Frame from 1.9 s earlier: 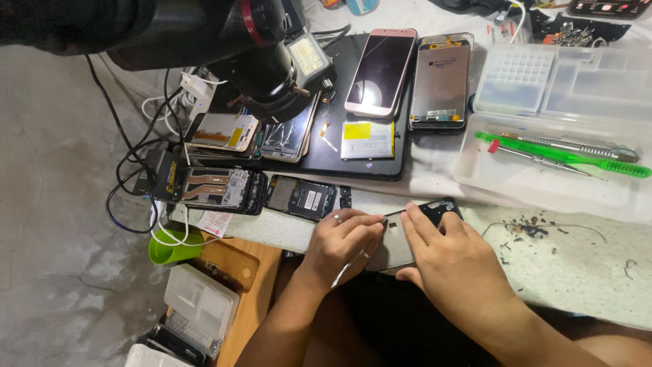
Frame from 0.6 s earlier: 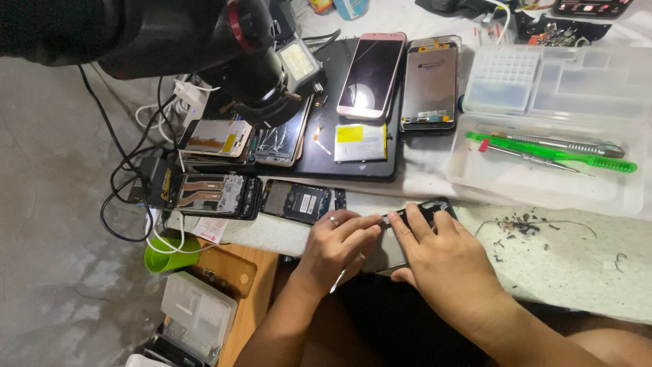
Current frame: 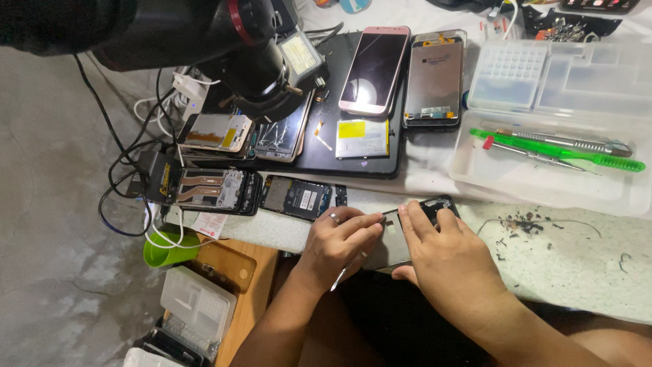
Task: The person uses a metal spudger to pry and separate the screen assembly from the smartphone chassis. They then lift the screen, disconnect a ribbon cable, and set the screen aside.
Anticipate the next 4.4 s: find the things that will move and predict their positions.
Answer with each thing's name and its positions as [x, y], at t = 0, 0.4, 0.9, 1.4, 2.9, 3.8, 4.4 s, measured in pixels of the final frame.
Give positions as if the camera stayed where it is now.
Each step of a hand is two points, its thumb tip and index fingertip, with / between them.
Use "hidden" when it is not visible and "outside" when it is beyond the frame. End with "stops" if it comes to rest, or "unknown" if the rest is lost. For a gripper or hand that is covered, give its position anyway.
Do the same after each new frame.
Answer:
metal spudger: [348, 266] [348, 267] [362, 262] [383, 251] [374, 259] [370, 260] [366, 263]
left hand: [369, 247]/[378, 227] [367, 245]/[380, 227] [378, 243]/[391, 224] [401, 232]/[405, 219] [389, 242]/[393, 230] [387, 243]/[393, 227] [381, 241]/[393, 224]
right hand: [400, 278]/[402, 206] [399, 279]/[396, 206] [404, 276]/[403, 206] [407, 288]/[421, 235] [420, 270]/[410, 224] [430, 236]/[431, 197] [411, 269]/[414, 203]

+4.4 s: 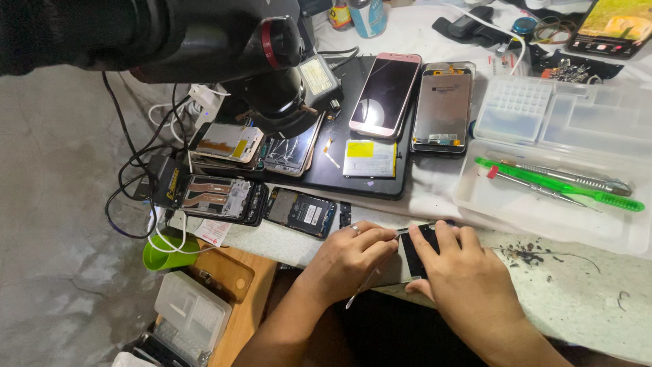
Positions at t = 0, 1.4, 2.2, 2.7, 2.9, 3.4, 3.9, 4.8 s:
metal spudger: [365, 281] [393, 272] [380, 274] [379, 274] [394, 269] [395, 268] [397, 267] [372, 262]
left hand: [381, 260]/[394, 243] [416, 258]/[428, 245] [403, 258]/[414, 241] [402, 256]/[411, 240] [420, 254]/[428, 241] [420, 251]/[428, 238] [427, 245]/[431, 235] [393, 246]/[399, 226]
right hand: [410, 290]/[416, 224] [429, 279]/[439, 217] [416, 288]/[430, 227] [417, 281]/[428, 210] [431, 273]/[427, 203] [412, 281]/[422, 197] [410, 282]/[421, 194] [414, 283]/[426, 203]

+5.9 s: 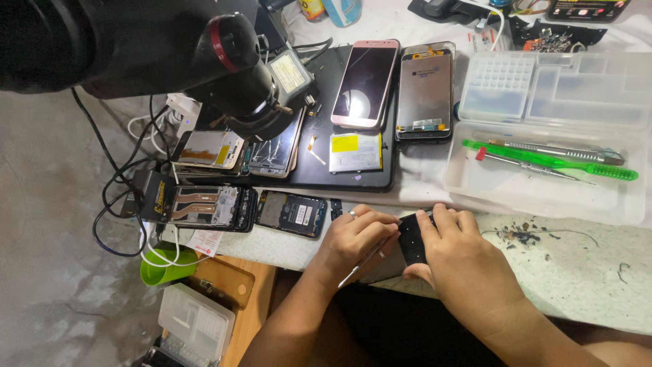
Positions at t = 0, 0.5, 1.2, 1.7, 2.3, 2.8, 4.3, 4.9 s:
metal spudger: [366, 259] [368, 263] [368, 264] [368, 266] [370, 268] [370, 268] [385, 262] [378, 264]
left hand: [395, 234]/[391, 232] [396, 234]/[393, 231] [396, 235]/[394, 230] [393, 241]/[397, 231] [390, 245]/[397, 232] [388, 246]/[395, 231] [407, 239]/[409, 227] [402, 240]/[404, 228]
right hand: [410, 276]/[422, 211] [407, 275]/[419, 210] [412, 278]/[425, 209] [404, 272]/[420, 204] [413, 277]/[408, 213] [411, 276]/[407, 213] [433, 264]/[424, 205] [417, 267]/[424, 206]

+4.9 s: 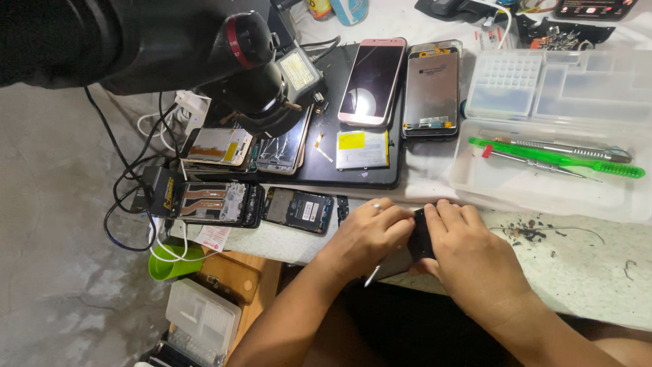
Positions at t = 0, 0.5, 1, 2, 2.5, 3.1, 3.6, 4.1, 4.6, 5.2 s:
metal spudger: [383, 261] [386, 264] [392, 259] [403, 252] [402, 252] [398, 250] [401, 247] [400, 246] [405, 242] [407, 239]
left hand: [407, 237]/[409, 225] [404, 238]/[408, 228] [414, 234]/[419, 221] [426, 229]/[430, 217] [426, 229]/[433, 217] [425, 227]/[427, 219] [430, 224]/[432, 215] [430, 223]/[430, 215] [435, 215]/[436, 208] [430, 219]/[432, 212]
right hand: [421, 264]/[429, 204] [425, 273]/[431, 206] [432, 265]/[430, 200] [416, 264]/[437, 168] [423, 253]/[432, 167] [428, 250]/[430, 170] [416, 265]/[423, 173] stops

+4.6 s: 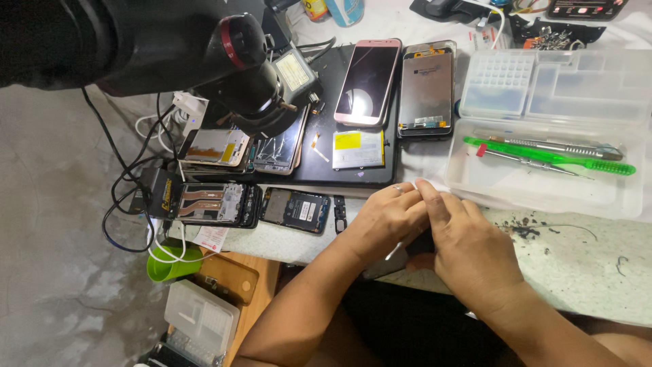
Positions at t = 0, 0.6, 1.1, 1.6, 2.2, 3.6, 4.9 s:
metal spudger: [401, 241] [404, 238] [397, 239] [378, 244] [377, 240] [391, 235] [376, 223]
left hand: [431, 214]/[432, 207] [427, 218]/[428, 211] [422, 220]/[425, 211] [407, 222]/[404, 218] [406, 223]/[403, 218] [412, 224]/[408, 221] [405, 214]/[400, 205]
right hand: [415, 260]/[419, 177] [411, 259]/[418, 174] [414, 258]/[415, 177] [427, 243]/[431, 176] [448, 217]/[437, 177] [442, 209]/[439, 207] [404, 284]/[397, 274]

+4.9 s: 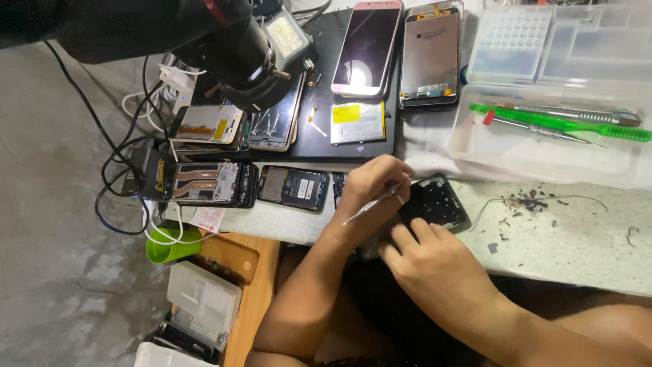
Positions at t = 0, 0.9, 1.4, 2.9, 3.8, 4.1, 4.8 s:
black smartphone chassis: [416, 212] [413, 212] [407, 124] [560, 82] [410, 119] [421, 186] [431, 167]
metal spudger: [377, 201] [334, 229] [318, 198] [416, 162] [412, 172] stops
left hand: [407, 190]/[402, 181] [358, 201]/[363, 200] [352, 153]/[343, 159] [418, 185]/[395, 192] [370, 183]/[362, 169] [368, 198]/[376, 188] [367, 181]/[359, 169]
right hand: [406, 261]/[398, 252] [402, 249]/[403, 251] [444, 172]/[478, 156] [591, 92]/[577, 82] [508, 128]/[501, 139] [422, 228]/[437, 150] [432, 211]/[437, 134]

